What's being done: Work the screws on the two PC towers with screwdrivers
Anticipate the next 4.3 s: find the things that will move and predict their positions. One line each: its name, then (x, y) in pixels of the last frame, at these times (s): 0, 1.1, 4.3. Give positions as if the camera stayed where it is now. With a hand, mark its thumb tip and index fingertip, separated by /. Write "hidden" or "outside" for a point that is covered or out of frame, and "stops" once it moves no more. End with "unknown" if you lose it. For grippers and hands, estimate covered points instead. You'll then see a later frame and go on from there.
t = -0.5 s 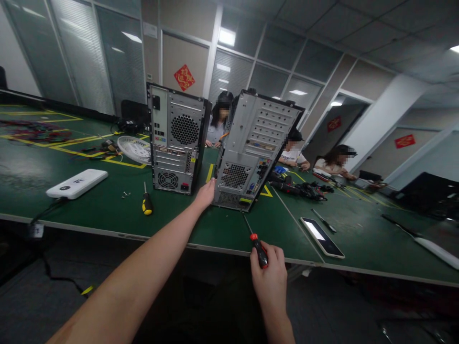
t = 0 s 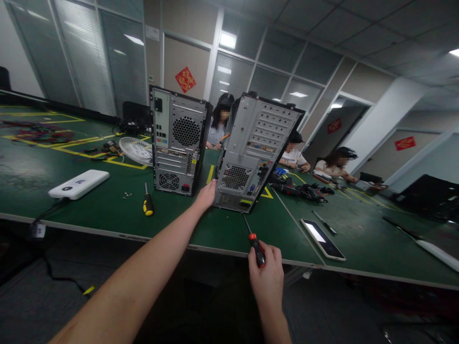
right hand: (254, 248)/(255, 243) (253, 246)/(254, 240) (253, 258)/(250, 241)

